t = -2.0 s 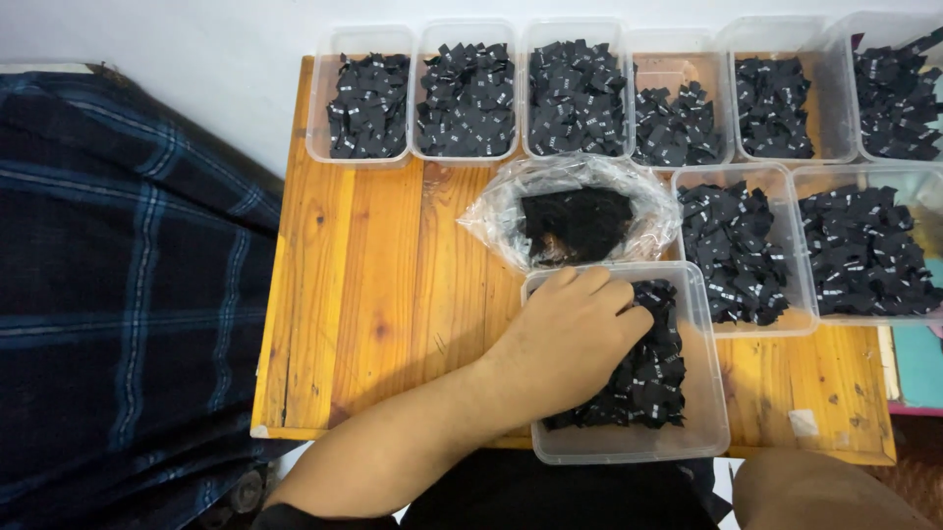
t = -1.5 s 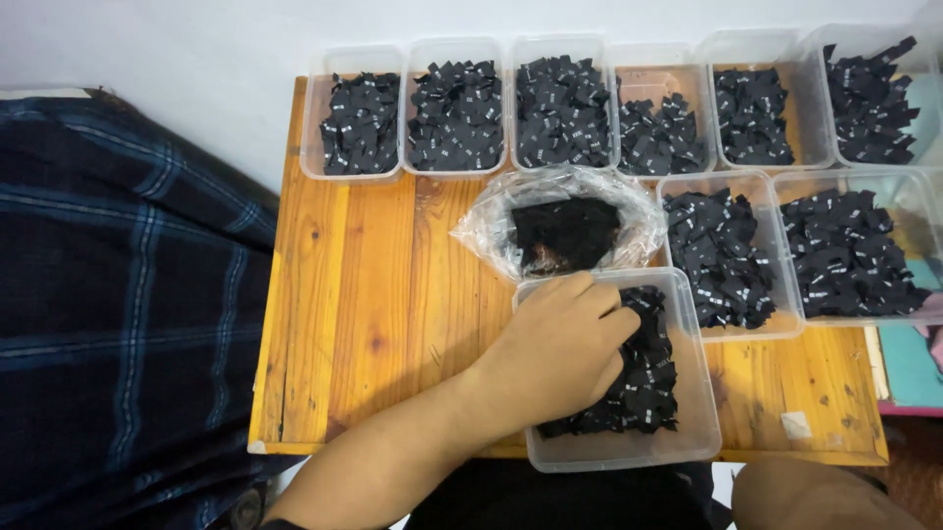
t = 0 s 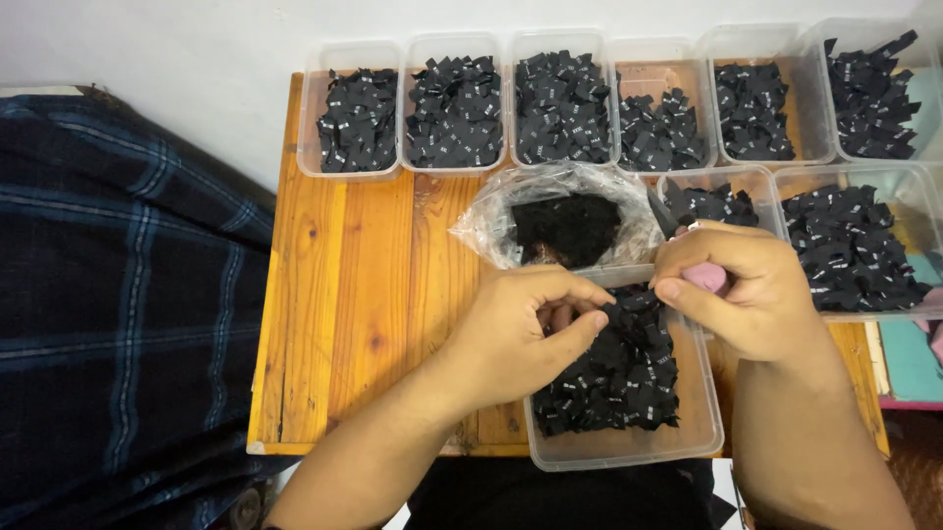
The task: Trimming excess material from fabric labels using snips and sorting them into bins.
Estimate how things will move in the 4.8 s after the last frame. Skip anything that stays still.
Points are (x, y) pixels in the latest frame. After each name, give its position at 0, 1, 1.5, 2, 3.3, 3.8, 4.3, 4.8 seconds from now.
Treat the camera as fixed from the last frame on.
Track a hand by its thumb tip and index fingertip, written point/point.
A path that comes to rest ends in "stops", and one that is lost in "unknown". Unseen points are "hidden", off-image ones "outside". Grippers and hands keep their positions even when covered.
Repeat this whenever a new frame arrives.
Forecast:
pink-handled thread snips: (695, 265) (684, 241) (717, 226) (705, 255) (756, 224) (746, 271) (708, 290) (724, 283)
small black fabric label: hidden (571, 242) (507, 190) hidden hidden hidden hidden hidden
left hand: (603, 317)/(613, 308) (563, 257)/(565, 243) (497, 210)/(490, 188) (568, 259)/(549, 269) (583, 325)/(584, 347) (631, 320)/(636, 318) (622, 306)/(626, 310) (619, 316)/(606, 337)
right hand: (655, 281)/(660, 291) (657, 248)/(694, 156) (679, 220)/(685, 181) (640, 250)/(634, 234) (711, 207)/(718, 159) (681, 275)/(663, 245) (638, 296)/(644, 297) (652, 285)/(660, 287)

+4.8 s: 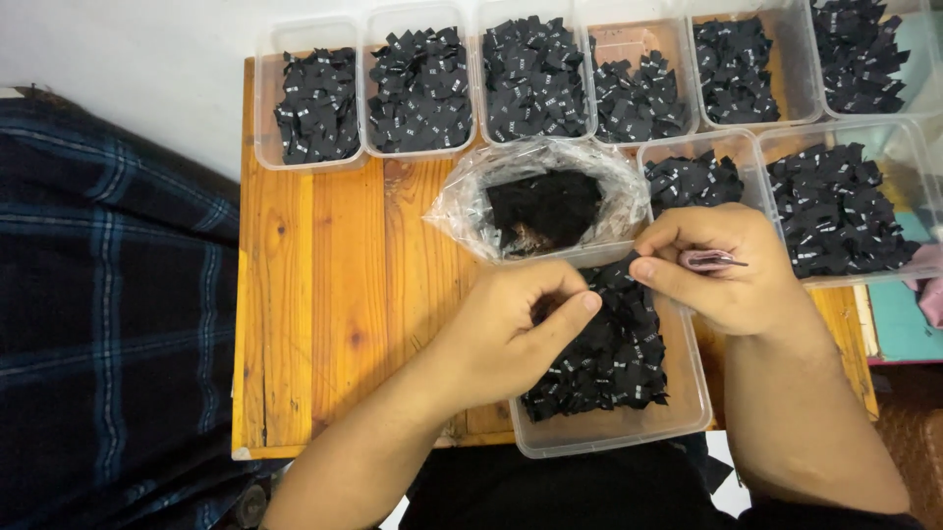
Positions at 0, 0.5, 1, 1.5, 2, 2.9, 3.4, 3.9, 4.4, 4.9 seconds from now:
pink-handled thread snips: (707, 261) (692, 270) (633, 244) (633, 260) (631, 262) (635, 262) (631, 265) (628, 266) (627, 266) (649, 246)
small black fabric label: (626, 265) (604, 276) (563, 243) (561, 244) (567, 250) (571, 250) (569, 251) (568, 253) (567, 252) (559, 242)
left hand: (597, 304)/(584, 327) (601, 303)/(579, 283) (557, 255)/(562, 242) (553, 251)/(558, 241) (560, 256)/(562, 252) (563, 257)/(566, 253) (565, 260)/(568, 255) (566, 260)/(568, 259) (566, 262)/(569, 258) (558, 256)/(553, 241)
right hand: (632, 266)/(642, 268) (618, 277)/(623, 279) (654, 252)/(605, 246) (607, 274)/(613, 239) (608, 274)/(611, 245) (613, 271)/(614, 246) (608, 275)/(610, 248) (607, 276)/(607, 248) (605, 276)/(606, 247) (627, 255)/(629, 212)

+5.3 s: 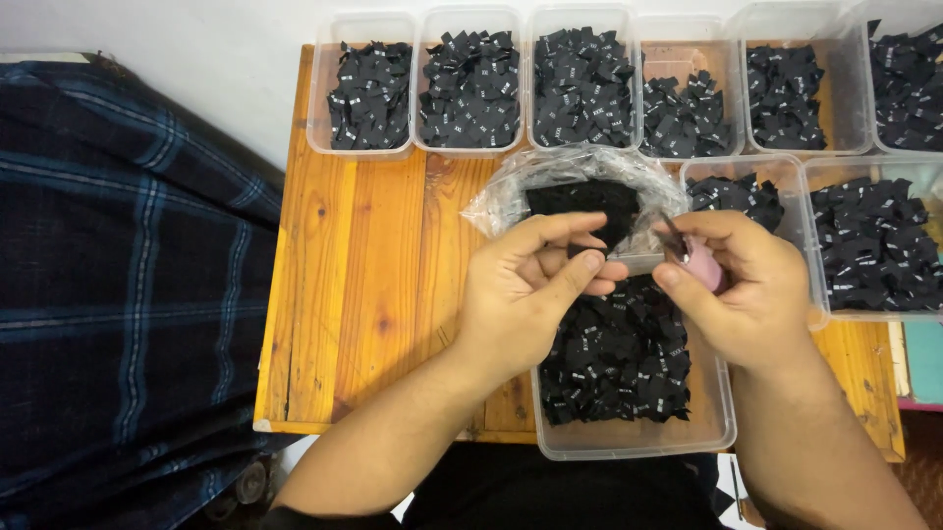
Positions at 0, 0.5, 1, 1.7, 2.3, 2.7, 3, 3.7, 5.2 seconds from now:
pink-handled thread snips: (694, 259) (695, 278) (692, 278) (671, 263) (659, 275) (660, 274) (659, 274) (660, 273) (617, 281)
small black fabric label: (586, 252) (620, 265) (624, 265) (606, 250) (601, 248) (601, 248) (601, 248) (602, 250) (564, 287)
left hand: (599, 260)/(603, 222) (609, 268)/(613, 255) (623, 273)/(631, 255) (602, 260)/(607, 249) (597, 256)/(601, 253) (597, 256)/(602, 253) (598, 259)/(602, 253) (598, 259)/(602, 253) (567, 306)/(552, 266)
right hand: (662, 267)/(676, 228) (637, 280)/(640, 260) (637, 271)/(641, 266) (664, 275)/(648, 262) (651, 285)/(640, 279) (650, 284)/(642, 277) (650, 285)/(641, 280) (652, 281)/(644, 283) (576, 289)/(577, 280)

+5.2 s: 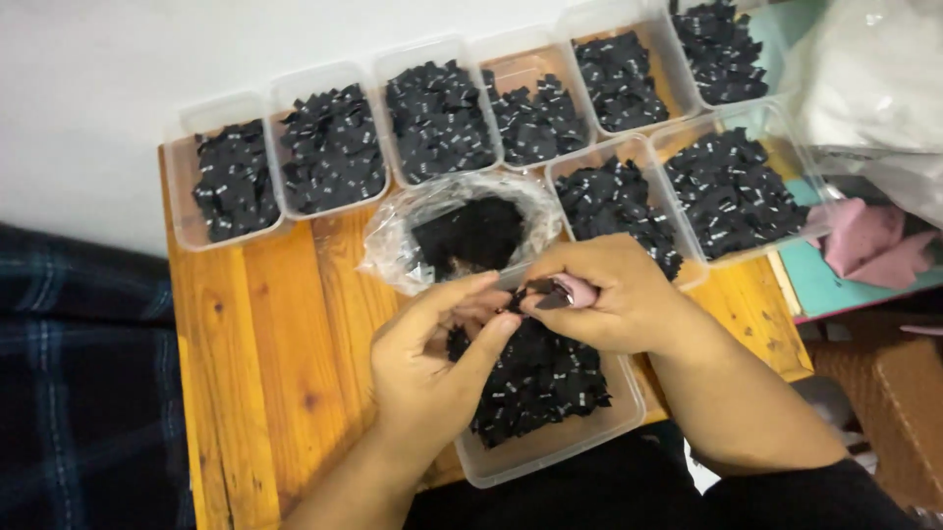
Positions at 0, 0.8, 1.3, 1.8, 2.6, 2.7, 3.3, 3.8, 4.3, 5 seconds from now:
pink-handled thread snips: (567, 291) (696, 179) (732, 198) (681, 246) (668, 251) (663, 253) (650, 285) (636, 296) (652, 283) (665, 268)
small black fabric label: hidden hidden hidden hidden hidden hidden hidden (585, 308) (599, 295) (597, 284)
left hand: (516, 319)/(498, 282) (518, 364)/(521, 355) (526, 355)/(538, 346) (550, 315)/(576, 306) (572, 317)/(590, 311) (568, 319)/(582, 315) (602, 337)/(583, 325) (604, 330)/(576, 322) (606, 316)/(608, 270) (591, 293)/(593, 255)
right hand: (530, 301)/(531, 293) (695, 188)/(691, 205) (712, 205)/(700, 178) (642, 249)/(608, 216) (630, 238)/(606, 217) (630, 239)/(604, 222) (601, 311)/(598, 282) (605, 314)/(605, 306) (603, 307)/(614, 301) (606, 286)/(610, 279)

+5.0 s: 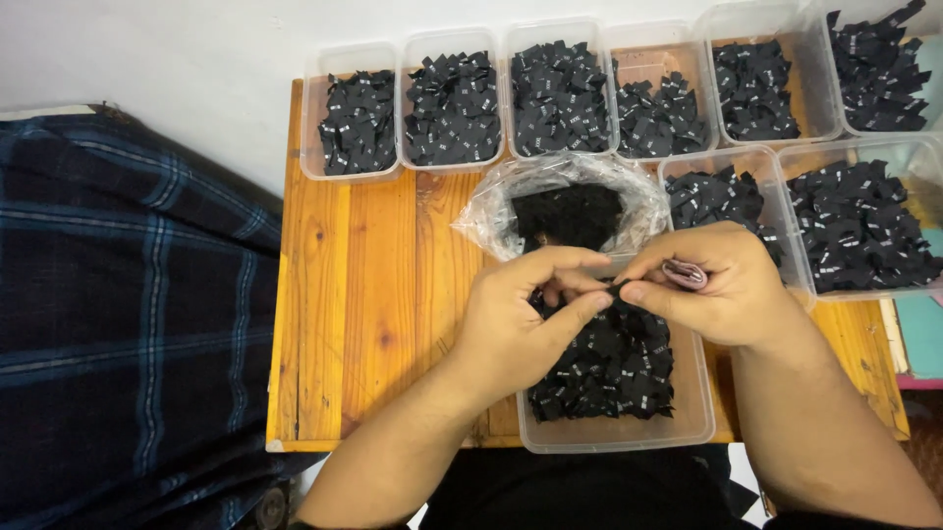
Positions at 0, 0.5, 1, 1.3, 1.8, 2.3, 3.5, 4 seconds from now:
pink-handled thread snips: (682, 274) (697, 265) (700, 265) (702, 265) (692, 271) (689, 267) (642, 275) (638, 280)
small black fabric label: (613, 290) (618, 283) (618, 284) (619, 285) (621, 286) (619, 285) (580, 271) (585, 276)
left hand: (608, 300)/(610, 261) (609, 300)/(611, 263) (605, 303)/(610, 265) (607, 304)/(611, 266) (620, 303)/(617, 276) (612, 297)/(612, 284) (580, 275)/(581, 263) (582, 280)/(581, 268)
right hand: (622, 292)/(626, 284) (631, 279)/(636, 272) (632, 283)/(640, 278) (637, 282)/(642, 278) (631, 285)/(635, 281) (630, 282)/(635, 280) (637, 286)/(601, 266) (624, 294)/(608, 277)

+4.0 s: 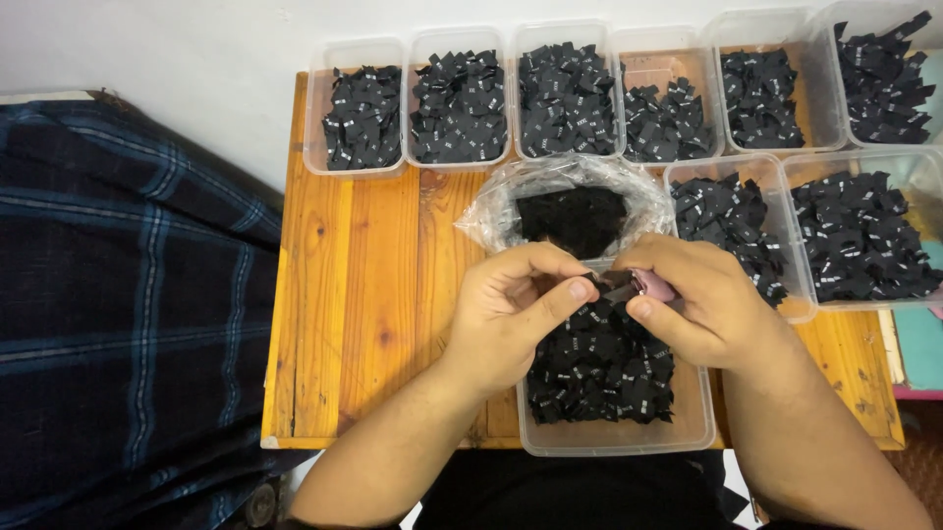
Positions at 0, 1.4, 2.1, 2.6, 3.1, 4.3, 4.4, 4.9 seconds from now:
left hand: (591, 284)/(590, 272) (591, 288)/(589, 280) (591, 288)/(590, 277) (589, 286)/(590, 284) (585, 282)/(590, 284) (581, 272)/(582, 255) stops

